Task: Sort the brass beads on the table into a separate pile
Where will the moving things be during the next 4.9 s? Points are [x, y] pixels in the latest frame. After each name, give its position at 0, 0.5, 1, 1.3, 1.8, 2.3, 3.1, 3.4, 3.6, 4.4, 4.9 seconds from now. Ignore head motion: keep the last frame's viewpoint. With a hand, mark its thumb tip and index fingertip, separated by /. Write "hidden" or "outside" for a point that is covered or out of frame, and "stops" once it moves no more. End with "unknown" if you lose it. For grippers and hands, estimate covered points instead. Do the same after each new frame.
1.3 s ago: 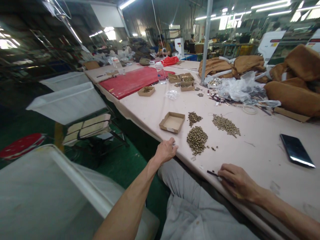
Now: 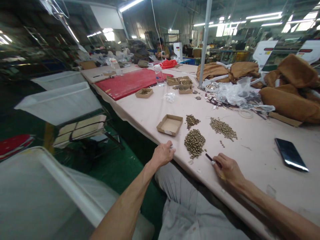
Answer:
thin black hand tool: [211, 159] [211, 153] [214, 150] [214, 156] [212, 148] [218, 151] [208, 157] [209, 155] [213, 154] [213, 153] [209, 142]
right hand: [217, 163]/[214, 161] [214, 156]/[212, 155] [217, 154]/[215, 152] [217, 160]/[215, 159] [215, 152]/[214, 151] [222, 155]/[220, 154] [212, 161]/[210, 160] [213, 158]/[212, 158] [216, 159]/[214, 158] [217, 157]/[214, 155] [213, 146]/[211, 145]

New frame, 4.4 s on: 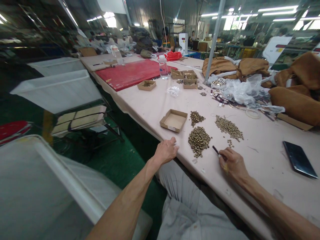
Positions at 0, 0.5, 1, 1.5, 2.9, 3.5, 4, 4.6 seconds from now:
thin black hand tool: [218, 153] [213, 141] [215, 136] [214, 155] [218, 150] [218, 150] [217, 149] [216, 147]
right hand: [222, 157]/[219, 155] [218, 146]/[215, 144] [218, 139]/[216, 138] [220, 160]/[216, 157] [221, 156]/[218, 152] [221, 156]/[218, 152] [221, 156]/[218, 152] [220, 151]/[217, 149]

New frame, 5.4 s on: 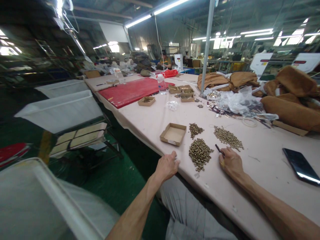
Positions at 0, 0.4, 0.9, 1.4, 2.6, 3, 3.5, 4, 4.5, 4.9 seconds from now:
thin black hand tool: [219, 150] [217, 156] [216, 156] [215, 157] [214, 152] [221, 151] [215, 165] [215, 162] stops
right hand: [223, 154]/[221, 152] [222, 162]/[219, 159] [220, 161]/[217, 160] [219, 162]/[216, 160] [218, 157]/[216, 155] [225, 157]/[223, 155] [220, 171]/[217, 168] [220, 167]/[217, 164] stops

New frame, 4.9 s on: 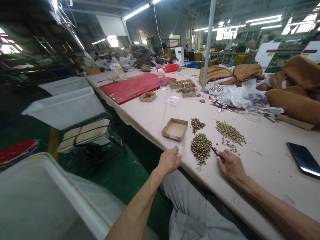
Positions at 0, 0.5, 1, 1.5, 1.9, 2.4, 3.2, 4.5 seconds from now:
thin black hand tool: [217, 154] [215, 152] [219, 153] [219, 151] [222, 144] [219, 161] [216, 157] [216, 152]
right hand: [220, 159]/[218, 156] [219, 157]/[216, 154] [223, 159]/[221, 156] [223, 156]/[221, 153] [226, 149]/[224, 147] [225, 169]/[221, 165] [220, 163]/[217, 160] [220, 157]/[218, 156]

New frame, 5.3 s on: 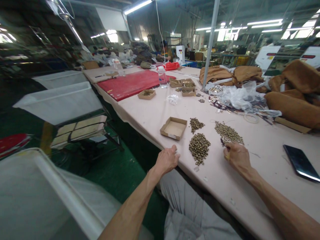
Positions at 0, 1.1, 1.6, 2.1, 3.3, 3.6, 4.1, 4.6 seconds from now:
thin black hand tool: [223, 144] [212, 160] [210, 154] [213, 152] [213, 149] [213, 148] [223, 145] [233, 164]
right hand: [227, 149]/[226, 149] [217, 164]/[214, 163] [215, 160]/[212, 159] [217, 158]/[215, 157] [216, 154]/[215, 153] [216, 152]/[215, 151] [226, 150]/[225, 148] [243, 172]/[237, 167]

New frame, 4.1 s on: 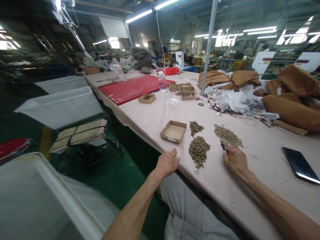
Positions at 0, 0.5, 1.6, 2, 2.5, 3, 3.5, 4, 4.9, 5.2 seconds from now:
thin black hand tool: [223, 148] [234, 167] [223, 155] [212, 156] [213, 152] [213, 153] [214, 150] stops
right hand: [226, 153]/[225, 151] [244, 174]/[238, 170] [229, 159]/[225, 156] [217, 160]/[215, 159] [217, 156]/[215, 155] [217, 156]/[215, 155] [217, 155]/[216, 153] [218, 157]/[216, 155] [219, 158]/[216, 156] [218, 155]/[216, 154]

